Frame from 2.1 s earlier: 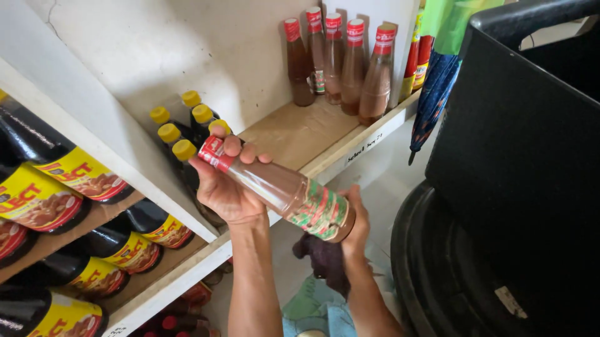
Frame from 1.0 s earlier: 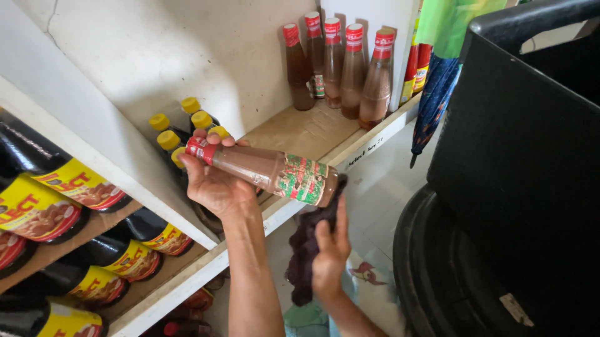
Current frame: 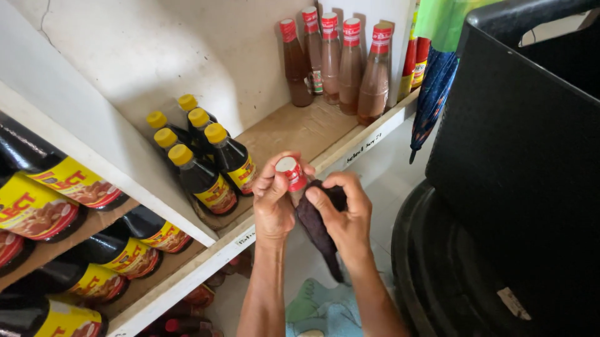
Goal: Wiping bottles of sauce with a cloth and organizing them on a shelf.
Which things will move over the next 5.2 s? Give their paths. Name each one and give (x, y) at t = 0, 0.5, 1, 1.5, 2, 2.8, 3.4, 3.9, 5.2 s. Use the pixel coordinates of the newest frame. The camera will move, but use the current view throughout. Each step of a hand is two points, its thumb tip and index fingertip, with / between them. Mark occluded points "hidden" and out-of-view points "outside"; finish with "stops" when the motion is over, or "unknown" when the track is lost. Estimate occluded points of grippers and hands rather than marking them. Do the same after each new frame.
red-capped sauce bottle with green label: (296, 189) (294, 199) (294, 168) (296, 165) (298, 126) (311, 75) (315, 68) (316, 66) (319, 74)
dark purple cloth: (321, 223) (349, 243) (321, 247) (324, 251) (319, 224) (354, 175) (354, 169) (353, 167) (245, 282)
left hand: (279, 176)/(293, 156) (253, 166)/(275, 145) (251, 126)/(263, 101) (293, 167)/(279, 135) (322, 149)/(282, 104) (325, 93)/(300, 73) (322, 99)/(301, 70) (323, 96)/(300, 75) (241, 291)/(235, 282)
right hand: (313, 190)/(326, 187) (348, 191)/(350, 181) (302, 213)/(316, 174) (305, 212)/(314, 178) (307, 177)/(333, 148) (326, 131)/(334, 119) (323, 131)/(331, 121) (325, 133)/(333, 119) (250, 290)/(241, 267)

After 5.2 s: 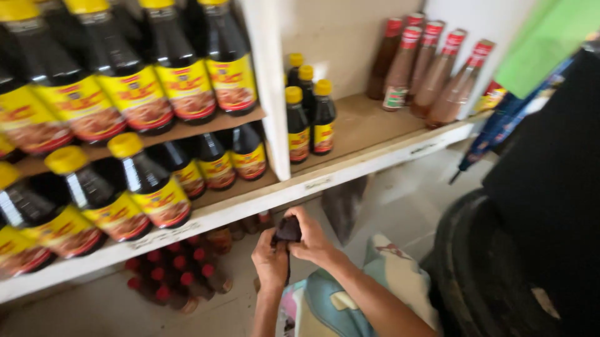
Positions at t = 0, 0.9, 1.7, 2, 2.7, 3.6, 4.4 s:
red-capped sauce bottle with torn white label: hidden (259, 227) hidden hidden (301, 239) (256, 250) (273, 233)
dark purple cloth: (288, 231) (309, 233) (315, 218) (318, 223) (325, 231) (307, 278) (313, 273)
left hand: (280, 239)/(278, 230) (268, 289)/(262, 283) (270, 212)/(262, 210) (269, 227)/(263, 221) (290, 225)/(287, 213) (218, 254)/(217, 226) (251, 236)/(247, 206)
right hand: (290, 239)/(289, 217) (319, 209)/(312, 213) (341, 203)/(330, 200) (339, 197)/(322, 195) (330, 213)/(324, 215) (301, 233)/(293, 245) (313, 221)/(297, 229)

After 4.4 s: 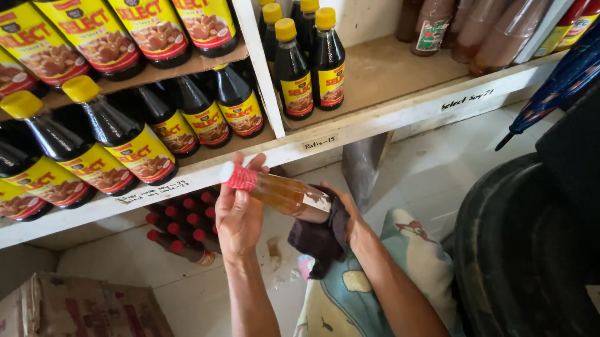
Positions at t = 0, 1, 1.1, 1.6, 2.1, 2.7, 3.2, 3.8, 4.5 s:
red-capped sauce bottle with torn white label: (279, 193) (318, 159) (322, 158) (359, 143) (426, 55) (445, 28) (453, 25) (451, 29) (457, 23)
dark purple cloth: (321, 236) (337, 206) (340, 211) (365, 210) (380, 191) (424, 129) (450, 115) (470, 114) (471, 115)
left hand: (241, 190)/(241, 159) (303, 136)/(288, 119) (305, 143)/(298, 116) (380, 175)/(363, 129) (440, 94)/(403, 48) (454, 62)/(432, 25) (455, 55)/(439, 23) (442, 67)/(428, 44) (449, 63)/(431, 47)
right hand: (324, 183)/(307, 190) (372, 177)/(348, 165) (375, 178)/(355, 164) (399, 168)/(371, 168) (409, 160)/(396, 161) (440, 90)/(468, 73) (436, 80)/(447, 76) (448, 75)/(451, 79) (451, 75)/(448, 79)

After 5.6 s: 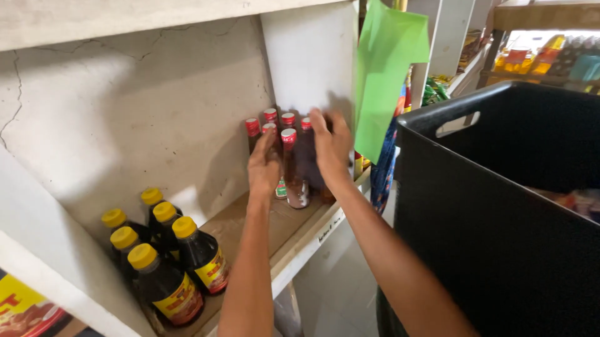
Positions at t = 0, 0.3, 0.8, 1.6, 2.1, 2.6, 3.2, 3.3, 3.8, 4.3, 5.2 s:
red-capped sauce bottle with torn white label: (294, 170) (290, 166) (292, 175) (289, 180) (285, 182) (275, 187) (273, 186) (275, 185) (284, 183) (286, 175) (292, 167)
dark purple cloth: (311, 161) (290, 185) (304, 197) (297, 211) (294, 222) (308, 216) (293, 223) (313, 211) (356, 253) (353, 268) (303, 317)
left hand: (272, 153)/(272, 131) (280, 154)/(286, 131) (293, 162)/(284, 136) (294, 168)/(288, 151) (290, 165)/(279, 151) (284, 166)/(266, 158) (275, 166)/(267, 156) (274, 169)/(267, 157) (280, 165)/(272, 146) (302, 202)/(277, 188) (316, 310)/(288, 290)
right hand: (311, 116)/(318, 120) (293, 167)/(298, 144) (305, 174)/(313, 162) (299, 189)/(311, 174) (294, 208)/(299, 196) (313, 194)/(321, 186) (294, 202)/(302, 196) (317, 187)/(321, 185) (333, 216)/(323, 215) (337, 242)/(335, 247) (301, 308)/(291, 306)

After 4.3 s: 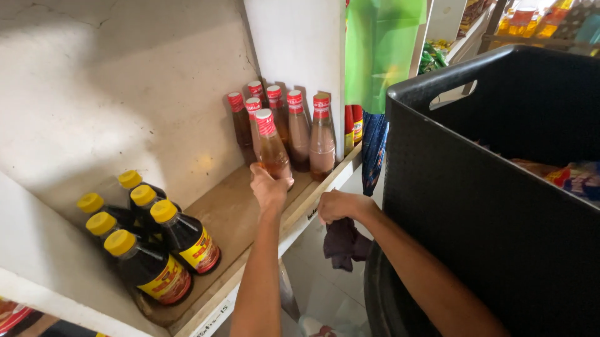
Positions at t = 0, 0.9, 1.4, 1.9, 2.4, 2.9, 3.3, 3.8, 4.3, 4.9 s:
dark purple cloth: (344, 242) (292, 293) outside outside outside outside outside outside outside outside
left hand: (291, 178)/(264, 165) (307, 286)/(278, 268) outside outside outside outside outside (224, 286)/(217, 280) outside outside
right hand: (328, 218)/(326, 223) (289, 286)/(279, 285) outside outside outside (250, 328)/(251, 325) (255, 329)/(261, 328) outside/(249, 336) (245, 335)/(251, 333) outside

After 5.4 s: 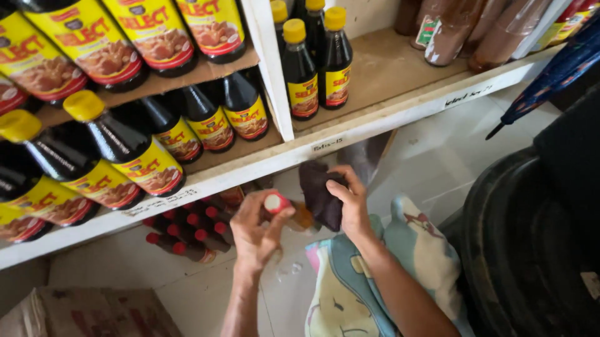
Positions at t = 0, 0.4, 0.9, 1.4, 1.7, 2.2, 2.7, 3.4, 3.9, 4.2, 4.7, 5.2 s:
red-capped amber sauce bottle: (291, 212) (265, 195) (291, 197) (292, 184) (301, 165) (315, 158) (322, 139) (342, 140) (361, 136) (396, 99) (444, 40) (463, 37)
dark purple cloth: (322, 194) (299, 209) (301, 240) (329, 213) (316, 179) (329, 180) (341, 185) (363, 183) (373, 181) (395, 174) (414, 151) (425, 123)
left hand: (296, 211)/(280, 196) (263, 191)/(246, 178) (282, 176)/(273, 147) (277, 160)/(277, 138) (301, 162)/(294, 142) (319, 145)/(309, 125) (308, 109)/(297, 93) (356, 160)/(329, 102) (386, 160)/(363, 102) (415, 116)/(378, 55) (459, 53)/(438, 13) (475, 54)/(463, 12)
right hand: (325, 189)/(325, 181) (302, 206)/(308, 200) (316, 193)/(289, 200) (326, 188)/(322, 189) (337, 183)/(341, 149) (327, 179)/(341, 150) (332, 185)/(361, 153) (371, 167)/(367, 162) (394, 149)/(375, 150) (418, 146)/(397, 147) (422, 124)/(434, 133) (438, 99)/(464, 86)

